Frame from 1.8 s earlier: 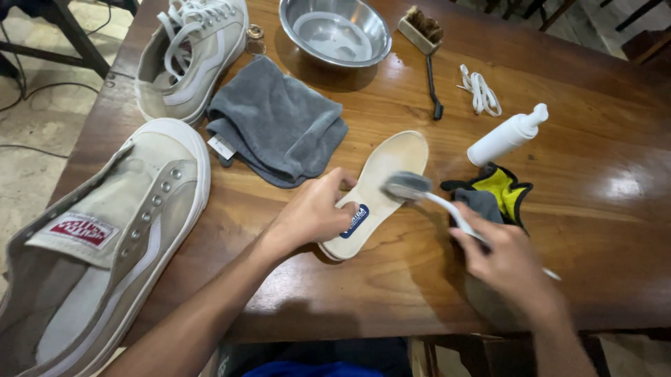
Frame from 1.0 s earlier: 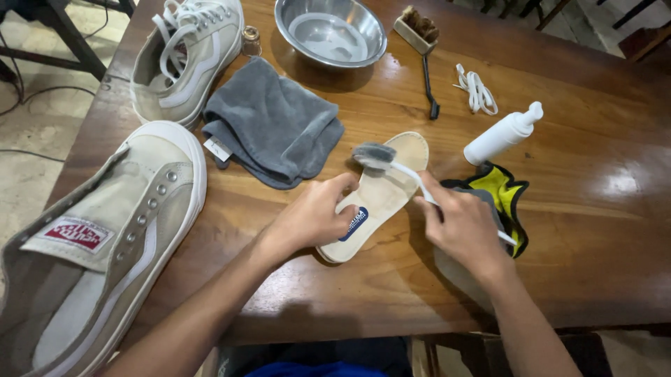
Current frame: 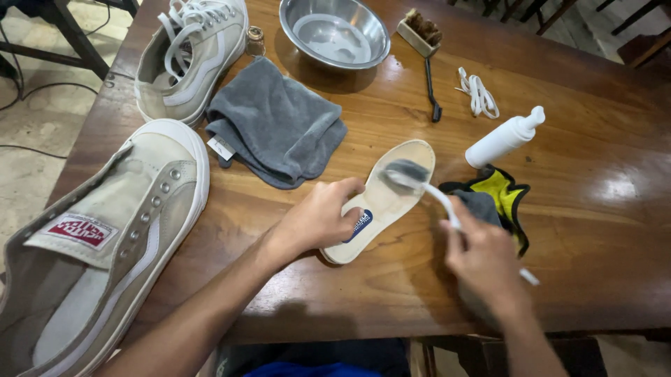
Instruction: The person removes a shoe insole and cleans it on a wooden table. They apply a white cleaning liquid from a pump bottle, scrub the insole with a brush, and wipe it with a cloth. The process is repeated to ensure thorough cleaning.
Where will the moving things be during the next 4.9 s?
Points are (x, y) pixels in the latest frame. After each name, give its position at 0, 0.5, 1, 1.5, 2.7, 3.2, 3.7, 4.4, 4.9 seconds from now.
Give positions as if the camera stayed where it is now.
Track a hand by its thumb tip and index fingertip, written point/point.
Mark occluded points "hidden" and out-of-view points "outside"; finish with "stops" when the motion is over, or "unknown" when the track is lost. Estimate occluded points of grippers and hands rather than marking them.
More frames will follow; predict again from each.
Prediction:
beige insole with blue logo: (380, 202) (380, 198) (380, 202) (379, 200) (372, 194) (371, 193) stops
white-handled scrub brush: (454, 216) (444, 252) (462, 226) (433, 221) (441, 160) (439, 180) (461, 172) (449, 177) (456, 176)
left hand: (355, 209)/(361, 196) (353, 208)/(359, 194) (360, 211)/(362, 189) (359, 209)/(360, 186) (355, 210)/(343, 162) (351, 207)/(343, 162) (352, 204)/(355, 171) stops
right hand: (447, 227)/(442, 199) (442, 272)/(443, 236) (457, 239)/(459, 215) (425, 228)/(422, 201) (437, 170)/(426, 168) (440, 190)/(419, 184) (457, 181)/(439, 180) (447, 181)/(430, 178) (460, 190)/(445, 192)

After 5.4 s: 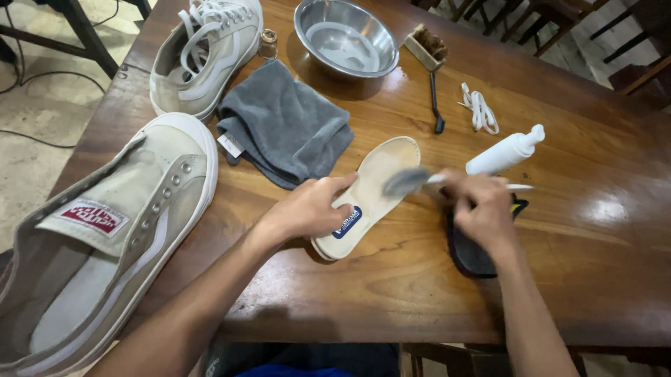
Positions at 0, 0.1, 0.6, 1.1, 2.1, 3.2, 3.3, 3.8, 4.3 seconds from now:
white-handled scrub brush: (454, 182) (463, 177) (441, 195) (447, 183) (425, 199) (436, 208) (429, 214) (443, 192) (431, 196)
left hand: (350, 206)/(355, 175) (349, 205)/(354, 175) (349, 207)/(359, 176) (348, 207)/(356, 177) (351, 205)/(349, 166) (348, 223)/(345, 180) stops
right hand: (459, 192)/(446, 191) (467, 191)/(449, 179) (447, 208)/(428, 203) (450, 197)/(430, 176) (422, 213)/(413, 183) (435, 216)/(408, 195) (424, 223)/(401, 208) (428, 192)/(414, 178) (411, 194)/(401, 189)

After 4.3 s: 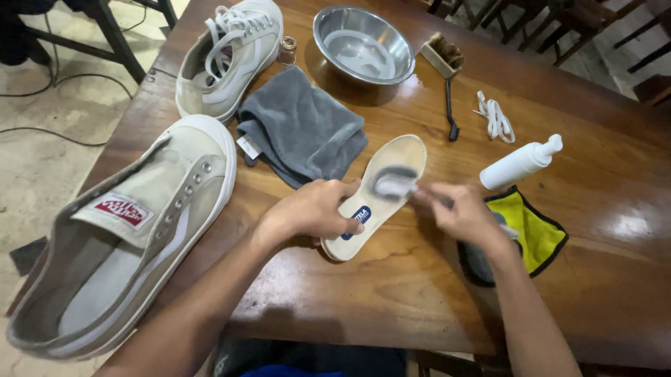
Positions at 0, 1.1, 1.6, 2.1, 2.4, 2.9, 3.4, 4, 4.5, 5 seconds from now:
white-handled scrub brush: (445, 202) (442, 185) (441, 222) (464, 208) (469, 204) (452, 215) (464, 201) (465, 193) (448, 222) (474, 207)
left hand: (359, 229)/(355, 186) (358, 227)/(347, 166) (355, 222)/(358, 178) (355, 222)/(360, 180) (355, 223)/(359, 182) (355, 221)/(360, 179) stops
right hand: (424, 199)/(415, 194) (434, 182)/(412, 162) (437, 231)/(415, 217) (456, 212)/(435, 195) (462, 208)/(443, 189) (447, 220)/(428, 204) (460, 206)/(440, 189) (454, 193)/(442, 189) (438, 228)/(417, 208) (465, 207)/(444, 190)

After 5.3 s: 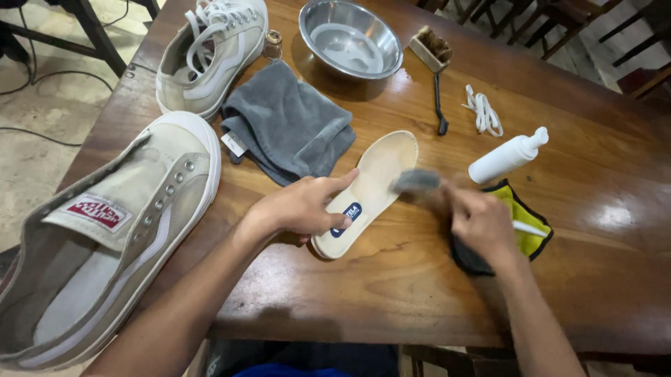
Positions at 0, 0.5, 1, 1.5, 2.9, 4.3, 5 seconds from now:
white-handled scrub brush: (467, 203) (462, 208) (437, 216) (455, 190) (442, 221) (465, 189) (445, 198)
right hand: (460, 206)/(441, 191) (453, 212)/(432, 202) (433, 224)/(405, 208) (444, 190)/(427, 172) (431, 229)/(411, 216) (453, 191)/(438, 178) (404, 188)/(428, 207)

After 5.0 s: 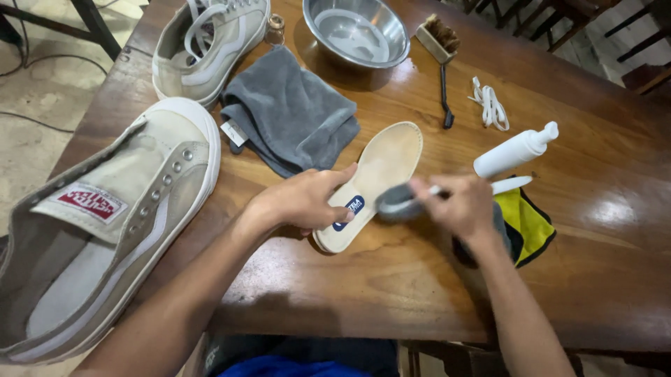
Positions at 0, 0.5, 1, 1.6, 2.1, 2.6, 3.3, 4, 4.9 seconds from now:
beige insole with blue logo: (370, 186) (368, 186) (368, 182) (369, 182) (369, 181) (371, 183) (355, 212) (347, 180) (339, 186)
white-handled scrub brush: (453, 192) (460, 190) (447, 191) (455, 181) (450, 179) (436, 91) (428, 106) stops
gray microfiber towel: (289, 110) (289, 110) (289, 110) (289, 110) (289, 110) (289, 110) (289, 110) (462, 251) (357, 171)
left hand: (350, 214)/(351, 175) (351, 216)/(352, 179) (350, 213)/(350, 167) (352, 211)/(349, 176) (350, 210)/(351, 176) (351, 212)/(359, 160) (330, 218)/(353, 203) (319, 188)/(324, 194) (324, 204)/(305, 201)
right hand: (412, 181)/(435, 201) (426, 166)/(445, 202) (414, 168)/(433, 208) (418, 159)/(438, 190) (429, 159)/(439, 191) (425, 63)/(417, 74) (345, 101)/(374, 124) (464, 220)/(504, 199) (356, 158)/(366, 141)

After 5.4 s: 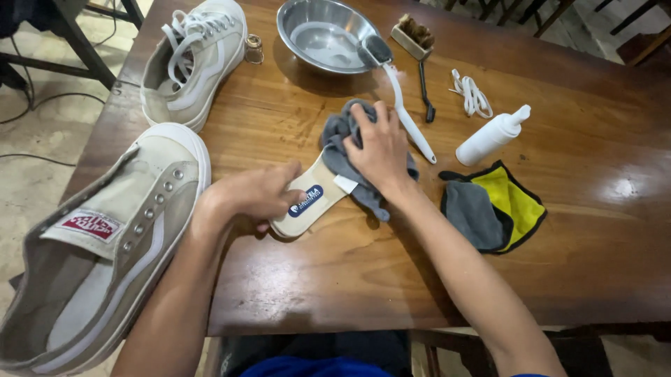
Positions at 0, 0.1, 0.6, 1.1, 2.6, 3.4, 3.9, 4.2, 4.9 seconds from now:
beige insole with blue logo: (325, 180) (326, 181) (319, 184) (318, 188) (366, 194) stops
gray microfiber towel: (362, 155) (365, 147) (379, 160) (359, 158) (275, 110) (265, 110) stops
white pump bottle: (492, 137) (492, 137) (492, 137) (492, 137) (492, 137) (410, 192) (414, 213) (380, 229) (390, 217)
left hand: (300, 201)/(301, 186) (300, 200)/(300, 185) (284, 212)/(275, 208) (293, 209)/(286, 206) (257, 159)/(281, 140) (356, 282)/(357, 158) (344, 290)/(352, 162) (344, 282)/(354, 184) (343, 284)/(353, 188)
right hand: (350, 140)/(354, 113) (356, 134)/(361, 107) (379, 139)/(383, 107) (342, 145)/(335, 126) (493, 128)/(554, 108) (384, 198)/(402, 147) (388, 227)/(400, 183) (379, 245)/(341, 218) (387, 235)/(360, 211)

